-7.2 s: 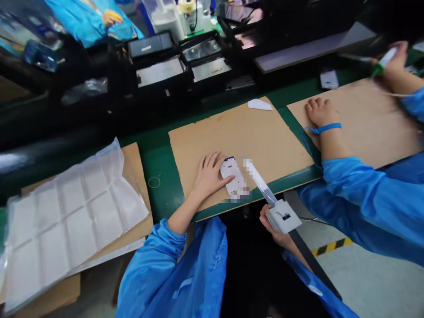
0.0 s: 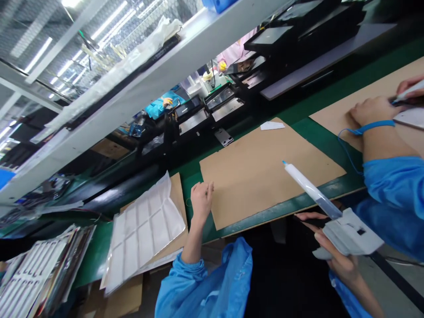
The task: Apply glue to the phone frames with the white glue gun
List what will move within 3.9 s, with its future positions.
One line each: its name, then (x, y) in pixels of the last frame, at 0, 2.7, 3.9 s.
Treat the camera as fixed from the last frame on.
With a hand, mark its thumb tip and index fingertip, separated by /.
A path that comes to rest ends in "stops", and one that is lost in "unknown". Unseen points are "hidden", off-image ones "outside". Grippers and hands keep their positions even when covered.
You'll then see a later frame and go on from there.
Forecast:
white glue gun: (341, 225) (295, 184) (294, 183)
empty white plastic tray with cardboard sheet: (144, 230) (153, 231) (146, 236)
left hand: (211, 183)/(213, 192) (147, 264)/(152, 272) (195, 234)/(181, 224)
right hand: (313, 233)/(302, 219) (284, 197)/(279, 190) (283, 198)/(277, 190)

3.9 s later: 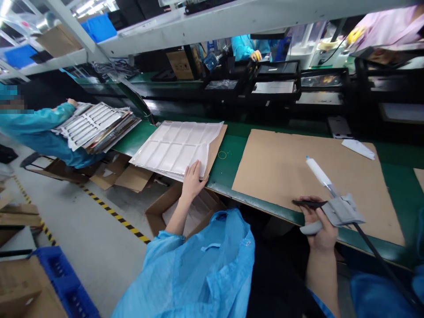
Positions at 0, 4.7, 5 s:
white glue gun: (338, 206) (328, 195) (347, 208)
right hand: (313, 208)/(310, 199) (311, 198)/(303, 188) (325, 207)/(318, 196)

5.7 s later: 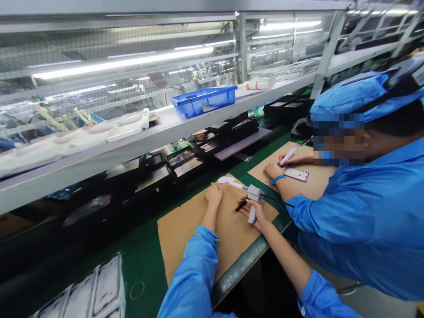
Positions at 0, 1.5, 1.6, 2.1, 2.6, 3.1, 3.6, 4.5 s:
left hand: (224, 188)/(218, 187) (226, 184)/(230, 180) (226, 184)/(230, 180) (224, 182)/(227, 182) (226, 182)/(228, 182) (223, 180)/(225, 180) (225, 199)/(228, 193) (222, 245)/(223, 233)
right hand: (245, 201)/(243, 199) (244, 196)/(241, 196) (244, 196)/(241, 197) (245, 197)/(242, 196) (246, 198)/(241, 196) (244, 200)/(238, 198) (243, 203)/(242, 200) (240, 209)/(234, 212)

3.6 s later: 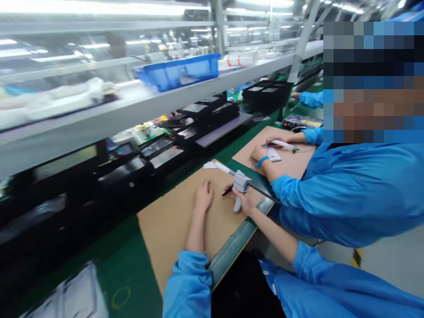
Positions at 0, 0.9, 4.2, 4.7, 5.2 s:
white glue gun: (239, 181) (235, 186) hidden (230, 191) (227, 188)
white phone frame: hidden outside hidden hidden (193, 261)
left hand: (210, 187)/(212, 180) (211, 233)/(211, 221) unknown
right hand: (230, 188)/(228, 186) (228, 195)/(221, 198) unknown

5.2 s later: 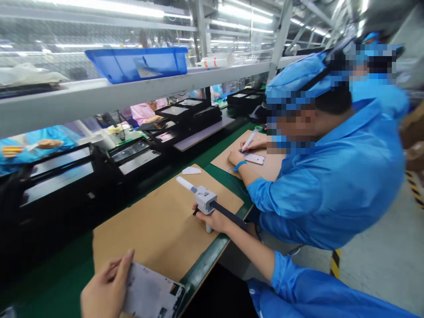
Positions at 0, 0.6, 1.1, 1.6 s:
white glue gun: (204, 198) (209, 197) (226, 201) (285, 242)
white phone frame: (151, 293) (182, 241) (194, 244) (210, 240)
left hand: (129, 248)/(129, 261) (181, 232)/(174, 217) (197, 244)/(189, 220) (201, 243)/(193, 224)
right hand: (196, 214)/(193, 208) (198, 212)/(195, 209) (217, 226)/(215, 215) (238, 156)/(239, 161)

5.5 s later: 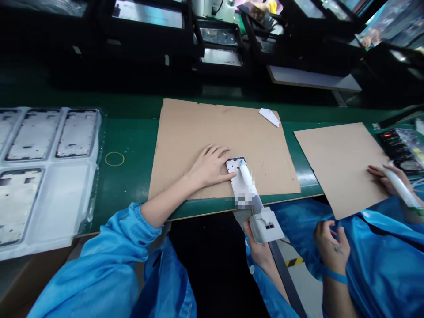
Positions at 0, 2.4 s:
right hand: (334, 230)/(323, 235) (314, 188)/(304, 178)

